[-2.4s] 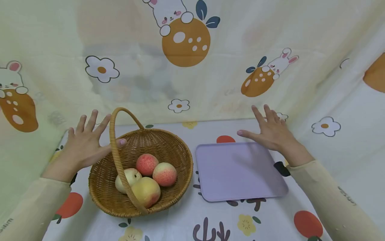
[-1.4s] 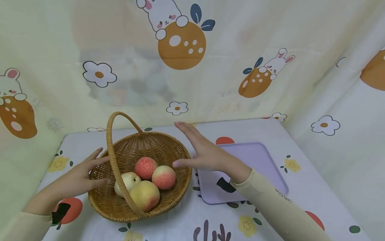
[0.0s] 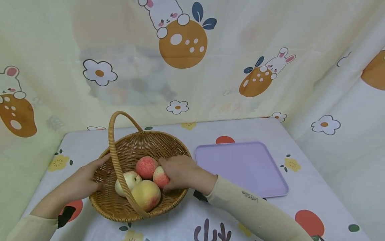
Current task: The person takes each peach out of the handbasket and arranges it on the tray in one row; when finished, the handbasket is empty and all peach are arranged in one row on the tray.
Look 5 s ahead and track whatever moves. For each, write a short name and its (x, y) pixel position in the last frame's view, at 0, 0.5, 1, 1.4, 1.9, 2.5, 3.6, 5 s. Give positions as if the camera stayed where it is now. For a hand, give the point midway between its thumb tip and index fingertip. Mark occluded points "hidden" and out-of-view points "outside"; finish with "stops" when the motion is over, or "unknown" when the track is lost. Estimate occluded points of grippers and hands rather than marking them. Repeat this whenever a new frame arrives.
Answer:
pink and cream peach: (162, 176) (171, 159) (205, 141) (212, 145) (209, 158) (208, 165) stops
right hand: (171, 177) (175, 156) (209, 140) (214, 141) (210, 151) (212, 164) (160, 163) (158, 189)

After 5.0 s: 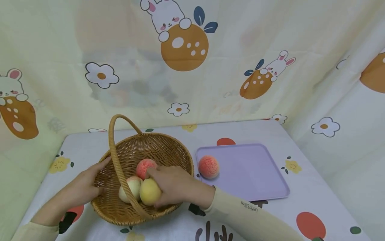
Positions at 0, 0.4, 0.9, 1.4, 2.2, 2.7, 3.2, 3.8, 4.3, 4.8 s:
yellow peach with red blush: (152, 191) (170, 165) (207, 152) (230, 148) (230, 166) stops
pale cream and pink peach: (131, 189) (131, 189) (131, 189) (131, 189) (131, 189) (131, 189) (131, 189) (131, 189) (149, 194) (147, 194)
right hand: (159, 190) (172, 165) (210, 151) (233, 146) (233, 163) (233, 163) (208, 140) (157, 168) (151, 187) (154, 195)

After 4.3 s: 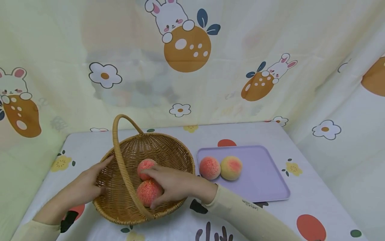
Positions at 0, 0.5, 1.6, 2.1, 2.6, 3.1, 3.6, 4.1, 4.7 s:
pale cream and pink peach: (150, 193) (147, 194) (169, 163) (211, 152) (244, 152) (253, 162) (252, 166) stops
right hand: (152, 187) (155, 195) (175, 160) (218, 146) (247, 146) (255, 156) (254, 161) (253, 162) (250, 160)

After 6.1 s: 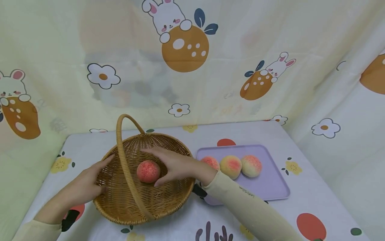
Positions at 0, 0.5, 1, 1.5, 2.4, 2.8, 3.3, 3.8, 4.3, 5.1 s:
red speckled peach: (149, 171) (150, 176) (142, 188) (149, 190) (158, 175) (194, 151) (248, 141) (270, 150) (270, 162) (271, 165)
right hand: (156, 166) (156, 176) (154, 186) (156, 187) (162, 177) (195, 152) (245, 137) (266, 144) (267, 154) (272, 163)

